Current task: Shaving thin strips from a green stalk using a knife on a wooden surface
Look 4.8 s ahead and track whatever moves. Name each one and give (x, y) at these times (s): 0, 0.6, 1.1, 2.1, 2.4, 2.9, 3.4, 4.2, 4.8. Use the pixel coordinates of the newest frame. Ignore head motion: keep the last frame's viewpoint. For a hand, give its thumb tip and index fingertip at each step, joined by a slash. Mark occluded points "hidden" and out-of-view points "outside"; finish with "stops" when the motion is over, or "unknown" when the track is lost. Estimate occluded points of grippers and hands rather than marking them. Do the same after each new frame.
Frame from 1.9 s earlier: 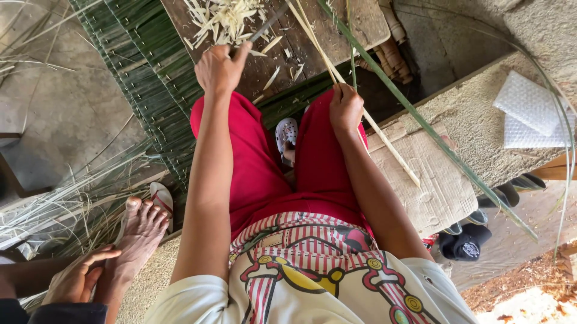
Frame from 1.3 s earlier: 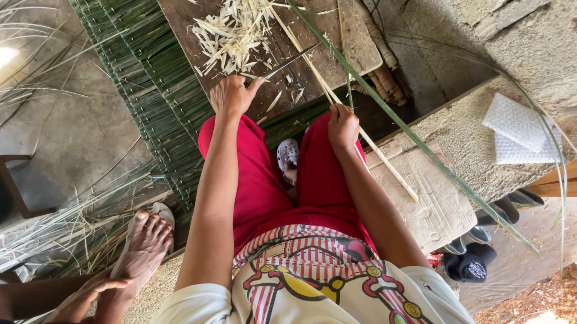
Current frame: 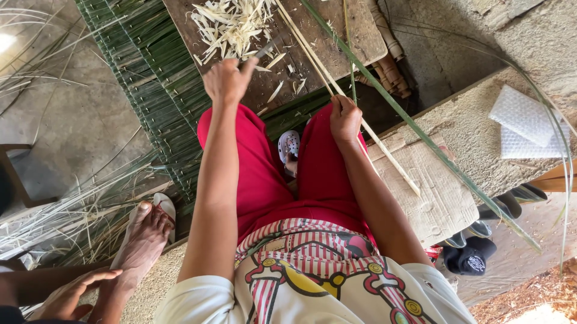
long-bladed knife: (258, 55) (283, 49) (278, 44) (269, 40) (291, 55) (295, 56) (291, 60) (278, 51) (296, 61)
thin pale strip: (353, 133) (360, 142) (361, 142) (361, 142) (362, 142) (361, 141) stops
left hand: (253, 54)/(237, 76) (261, 63)/(240, 71) (258, 59)/(235, 76) (252, 51)/(237, 74) (270, 68)/(245, 84) (269, 68)/(246, 84) (267, 72)/(250, 82) (259, 59)/(238, 75) (274, 68)/(250, 82)

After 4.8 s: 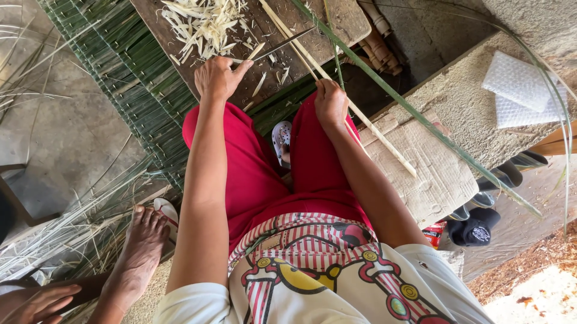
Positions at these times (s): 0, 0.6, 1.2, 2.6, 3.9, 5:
long-bladed knife: (272, 50) (279, 52) (274, 52) (273, 50) (231, 34) (261, 50)
left hand: (250, 59)/(228, 77) (255, 66)/(234, 79) (253, 62)/(234, 73) (251, 64)/(226, 80) (222, 43)/(205, 68) (242, 59)/(222, 77)

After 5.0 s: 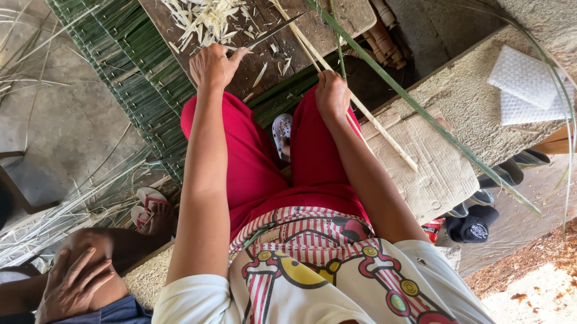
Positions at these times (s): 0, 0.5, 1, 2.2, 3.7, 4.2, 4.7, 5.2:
long-bladed knife: (263, 38) (262, 34) (236, 16) (256, 28) stops
left hand: (244, 46)/(223, 65) (242, 43)/(222, 63) (221, 31)/(209, 54) (236, 39)/(218, 60) (237, 42)/(218, 59) (237, 42)/(218, 61) (237, 42)/(215, 61) (236, 41)/(217, 56)

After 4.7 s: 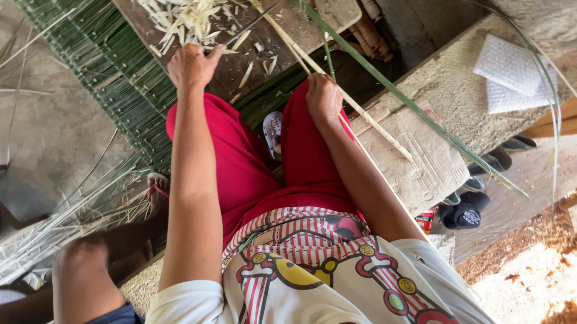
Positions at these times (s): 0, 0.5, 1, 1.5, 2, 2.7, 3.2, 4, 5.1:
long-bladed knife: (242, 31) (241, 30) (240, 27) (224, 29) (235, 35) (251, 38) (249, 36) (233, 34) (232, 31)
left hand: (222, 43)/(201, 63) (221, 42)/(203, 58) (221, 40)/(202, 58) (219, 33)/(198, 58) (224, 41)/(205, 62) (231, 50)/(210, 58) (230, 48)/(210, 67) (221, 43)/(201, 51) (219, 39)/(201, 51)

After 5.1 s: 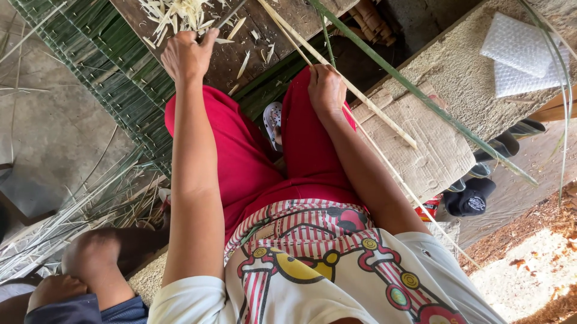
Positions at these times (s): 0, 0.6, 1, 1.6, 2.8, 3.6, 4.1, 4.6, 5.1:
long-bladed knife: (226, 18) (229, 19) (213, 13) (237, 20) (238, 16) (245, 21) (216, 12) outside outside
thin pale strip: (344, 107) (343, 109) (344, 115) (345, 109) (350, 120) (354, 122) (346, 113) (332, 120) (321, 110)
left hand: (213, 27)/(196, 41) (216, 26)/(198, 48) (201, 20)/(185, 45) (222, 31)/(202, 53) (220, 29)/(202, 37) (224, 37)/(205, 43) (226, 34)/(218, 43) (236, 18)/(238, 21) (233, 13)/(232, 16)
right hand: (312, 69)/(313, 71) (312, 68)/(313, 70) (314, 76)/(314, 77) (315, 70)/(315, 73) (320, 83)/(321, 82) (322, 87)/(324, 86) (326, 93)/(325, 89) (315, 102)/(312, 105) (303, 58)/(305, 45)

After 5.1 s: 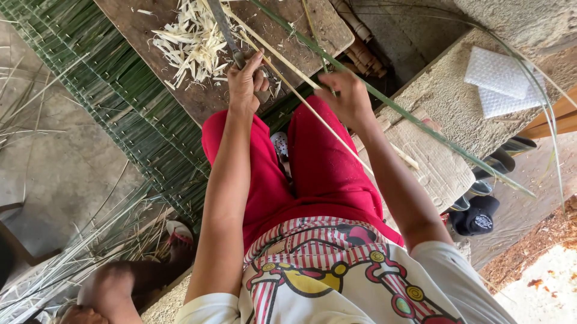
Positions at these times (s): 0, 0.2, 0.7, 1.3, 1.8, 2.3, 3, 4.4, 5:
long-bladed knife: (228, 38) (222, 36) (221, 30) (219, 34) (208, 37) (249, 35) (280, 49) (284, 50) (277, 51)
thin pale strip: (335, 135) (333, 133) (253, 49) (325, 126) (335, 143) (347, 114) (342, 116) stops
left hand: (257, 54)/(255, 57) (253, 56)/(255, 58) (252, 52)/(255, 54) (249, 49)/(253, 53) (235, 48)/(240, 48) (246, 53)/(240, 67) (262, 66)/(245, 81) (263, 63)/(242, 80) (256, 67)/(232, 84)
right hand: (319, 90)/(320, 79) (269, 48)/(275, 35) (240, 30)/(241, 38) outside/(293, 11) (332, 129)/(318, 135) (317, 92)/(312, 98) (314, 81)/(314, 87) (319, 84)/(316, 88) (318, 85)/(318, 87)

